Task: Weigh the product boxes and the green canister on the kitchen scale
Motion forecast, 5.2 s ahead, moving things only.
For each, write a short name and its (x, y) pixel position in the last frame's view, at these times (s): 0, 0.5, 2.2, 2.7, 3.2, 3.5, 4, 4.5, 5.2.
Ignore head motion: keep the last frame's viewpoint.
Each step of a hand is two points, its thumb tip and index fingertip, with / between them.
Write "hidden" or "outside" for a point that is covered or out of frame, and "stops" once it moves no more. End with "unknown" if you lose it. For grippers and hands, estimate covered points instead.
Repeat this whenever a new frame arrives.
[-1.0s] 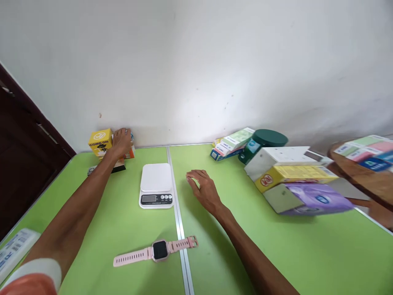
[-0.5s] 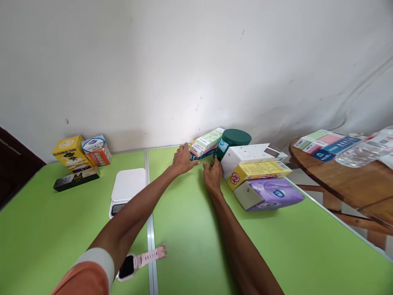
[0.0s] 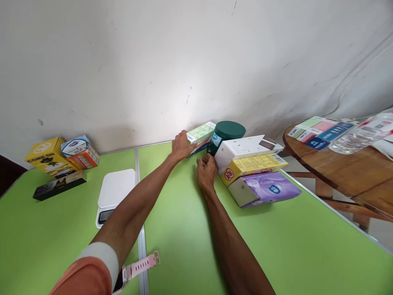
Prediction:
light green and white toothpaste box: (200, 134) (150, 161) (112, 189) (112, 189) (113, 189) (112, 189) (45, 186) (53, 181) (51, 181)
left hand: (196, 145)/(189, 137) (137, 178)/(132, 166) (78, 186)/(94, 185) (78, 187)/(96, 184) (87, 191)/(95, 183) (89, 193)/(93, 186) (20, 188)/(26, 183) (32, 184)/(37, 182) (121, 168)/(114, 155)
right hand: (197, 157)/(203, 153) (177, 161)/(169, 157) (136, 190)/(133, 182) (136, 191)/(133, 181) (137, 191)/(138, 177) (134, 194)/(134, 182) (55, 183)/(68, 175) (59, 177)/(69, 172) (176, 162)/(182, 156)

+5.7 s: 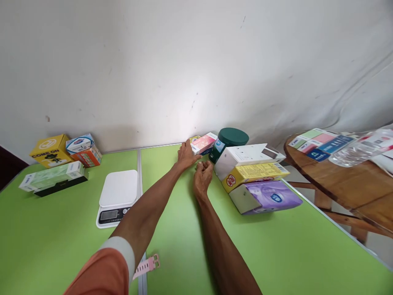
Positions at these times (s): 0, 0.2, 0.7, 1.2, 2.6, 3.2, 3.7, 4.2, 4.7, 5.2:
pink and white toothpaste box: (204, 143) (202, 144) (188, 164) (122, 176) (119, 186) (119, 186) (121, 186) (86, 181) (44, 172) (45, 172)
blue toothpaste box: (206, 152) (206, 152) (189, 173) (186, 168) stops
left hand: (201, 157)/(191, 141) (195, 158)/(191, 146) (176, 179)/(173, 167) (111, 192)/(109, 176) (86, 179)/(99, 174) (88, 179)/(100, 176) (90, 186)/(92, 176) (59, 191)/(63, 178) (13, 172)/(24, 172) (17, 170)/(9, 170)
right hand: (201, 162)/(204, 159) (203, 162)/(206, 159) (209, 164)/(207, 158) (146, 183)/(148, 171) (145, 186)/(141, 180) (144, 186)/(140, 181) (146, 186)/(144, 180) (105, 183)/(108, 172) (50, 169)/(62, 160) (56, 175)/(73, 165)

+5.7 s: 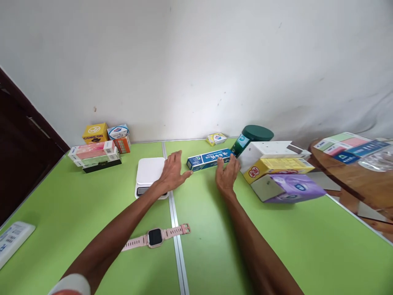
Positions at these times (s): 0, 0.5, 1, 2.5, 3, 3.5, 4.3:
blue toothpaste box: (210, 159) (208, 164) (201, 163) (153, 166) (152, 165) (151, 167) (87, 183)
left hand: (196, 171)/(185, 151) (189, 172)/(190, 164) (179, 168)/(181, 153) unknown
right hand: (220, 156)/(225, 152) (228, 154)/(232, 153) (228, 162)/(224, 159) (181, 166)/(180, 160) unknown

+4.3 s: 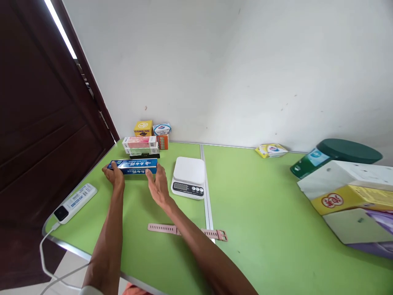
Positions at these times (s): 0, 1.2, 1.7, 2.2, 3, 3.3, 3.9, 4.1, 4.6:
blue toothpaste box: (133, 167) (141, 161) stops
purple box: (362, 231) (362, 231) (362, 231) (359, 229) (188, 158) stops
left hand: (112, 161)/(109, 164) (169, 168)/(165, 158) (354, 239)/(333, 199) (332, 239)/(313, 213) (184, 166)/(178, 153) (166, 157)/(170, 152) (164, 157)/(174, 155) stops
right hand: (145, 170)/(152, 160) (171, 171)/(181, 156) outside outside/(374, 232) (200, 165)/(199, 158) (213, 167)/(208, 163) (214, 168)/(206, 165) stops

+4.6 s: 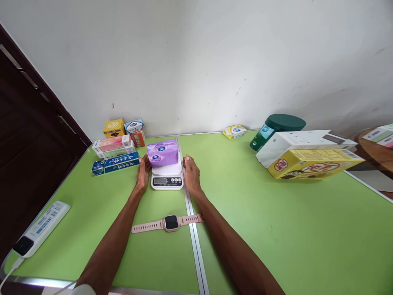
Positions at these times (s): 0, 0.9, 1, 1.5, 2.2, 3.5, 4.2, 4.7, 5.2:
purple box: (163, 153) (164, 152) (162, 153) (110, 154) (100, 156) stops
yellow snack box: (314, 163) hidden hidden hidden hidden (290, 165) (166, 148) (164, 154) (164, 154)
left hand: (138, 156)/(150, 154) (159, 159)/(151, 149) (157, 158)/(149, 148) (110, 161)/(100, 156) (115, 165)/(90, 156) (273, 173)/(261, 162) (159, 155)/(154, 147) (134, 158)/(141, 152) (146, 163)/(152, 156)
right hand: (187, 157)/(181, 157) (174, 162)/(173, 152) (171, 160)/(170, 152) (115, 158)/(119, 152) (117, 169)/(119, 156) (335, 170)/(299, 168) (186, 157)/(181, 152) (194, 159)/(185, 163) (193, 160)/(185, 164)

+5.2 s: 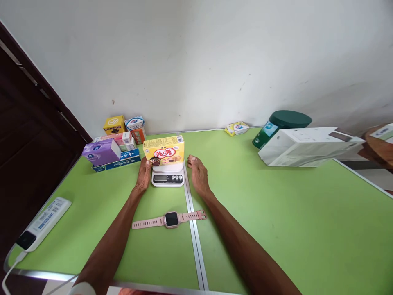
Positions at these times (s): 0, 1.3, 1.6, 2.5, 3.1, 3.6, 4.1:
yellow snack box: (164, 151) (164, 151) (167, 151) (108, 170) (106, 167) stops
left hand: (147, 160)/(153, 154) (149, 162)/(141, 148) (151, 159)/(149, 145) (91, 171)/(96, 172) (131, 166)/(114, 155) (272, 171)/(251, 153) (300, 161)/(266, 138)
right hand: (194, 157)/(186, 161) (191, 160)/(189, 150) (185, 161)/(185, 149) (117, 178)/(122, 162) (138, 177)/(141, 160) (345, 167)/(346, 165) unknown

